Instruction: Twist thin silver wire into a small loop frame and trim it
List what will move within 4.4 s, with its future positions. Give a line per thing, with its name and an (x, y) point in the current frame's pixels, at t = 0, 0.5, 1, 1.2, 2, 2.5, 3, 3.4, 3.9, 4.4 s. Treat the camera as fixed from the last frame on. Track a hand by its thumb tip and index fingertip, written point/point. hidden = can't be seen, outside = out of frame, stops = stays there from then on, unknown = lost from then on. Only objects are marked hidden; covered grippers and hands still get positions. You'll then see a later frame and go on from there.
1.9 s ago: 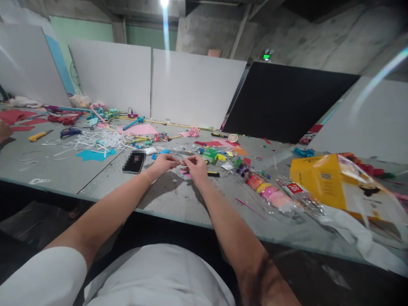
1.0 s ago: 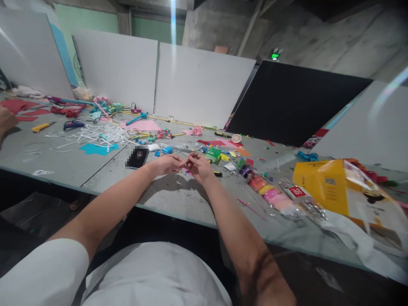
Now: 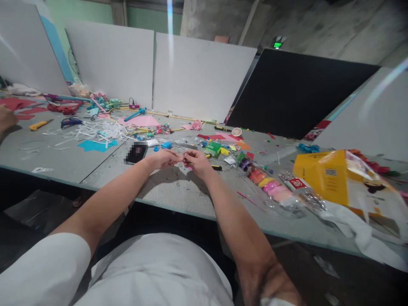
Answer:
thin silver wire: (182, 156) (185, 152) (189, 152) (188, 152) (186, 150) (184, 150) (186, 150) (183, 150) (186, 150) (186, 149)
left hand: (185, 160)/(180, 158) (184, 153)/(181, 147) (186, 158)/(189, 152) (186, 156)/(187, 152) (184, 150)/(183, 142) (180, 148)/(178, 150) (183, 151)/(177, 149) (182, 153)/(179, 149) (185, 152)/(184, 149) (187, 150)/(181, 151)
right hand: (181, 154)/(184, 154) (186, 150)/(190, 150) (188, 149)/(192, 148) (188, 149)/(191, 148) (186, 149)/(191, 150) (186, 151)/(189, 151) (186, 153)/(188, 152) (183, 153)/(186, 153) (188, 148)/(192, 149) (188, 147)/(192, 148)

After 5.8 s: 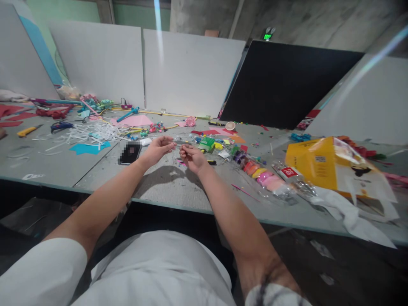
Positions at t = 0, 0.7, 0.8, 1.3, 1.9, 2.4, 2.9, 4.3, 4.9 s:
left hand: (176, 145)/(174, 141) (175, 146)/(171, 146) (174, 147)/(170, 146) (173, 150)/(170, 148) (176, 144)/(172, 145) (176, 149)/(170, 151) stops
right hand: (179, 146)/(184, 146) (177, 147)/(181, 148) (176, 148)/(180, 149) (172, 151)/(176, 151) (179, 146)/(183, 147) (175, 149)/(179, 150) (175, 149)/(179, 150) (177, 148)/(180, 149) (172, 151)/(176, 151)

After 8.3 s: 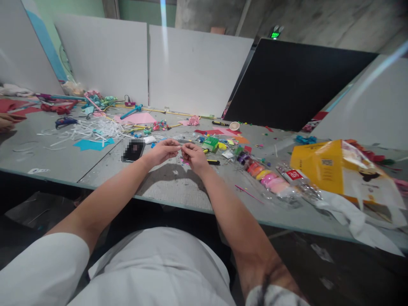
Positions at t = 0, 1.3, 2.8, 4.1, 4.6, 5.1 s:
right hand: (181, 146)/(183, 151) (185, 141)/(186, 149) (181, 153)/(180, 155) (177, 150)/(180, 158) stops

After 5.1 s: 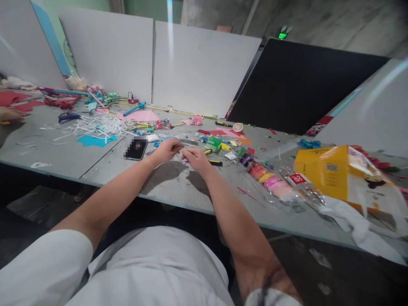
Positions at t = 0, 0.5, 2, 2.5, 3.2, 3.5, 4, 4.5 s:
thin silver wire: (182, 149) (184, 148) (189, 157) (187, 147) (187, 147) (184, 146) (187, 145) (188, 143)
left hand: (180, 148)/(183, 150) (179, 152)/(180, 153) (181, 158)/(178, 157) (183, 148)/(178, 140) (187, 148)/(185, 143) (186, 143)/(181, 148) (187, 146)/(186, 147) (187, 145)/(186, 144)
right hand: (181, 151)/(183, 160) (184, 149)/(186, 153) (201, 142)/(198, 142) (189, 140)/(192, 144) (186, 152)/(186, 154) (183, 152)/(185, 154) (184, 145)/(185, 148) (187, 144)/(185, 143)

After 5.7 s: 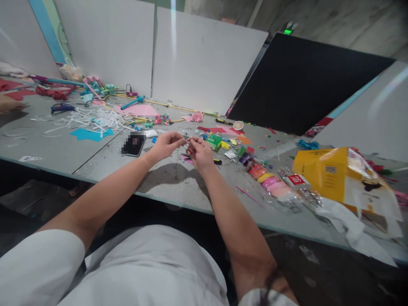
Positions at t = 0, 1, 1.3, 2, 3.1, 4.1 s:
thin silver wire: (187, 141) (185, 142) (185, 141) (183, 142) (184, 143) (183, 151)
left hand: (188, 141)/(184, 143) (186, 148)/(184, 147) (185, 144)/(182, 144) (186, 144)/(182, 144) (185, 145)/(181, 145) (185, 152)/(179, 151)
right hand: (189, 136)/(189, 140) (185, 139)/(188, 139) (187, 141)/(185, 144) (182, 146)/(182, 151) (183, 144)/(188, 144) (182, 152)/(188, 153)

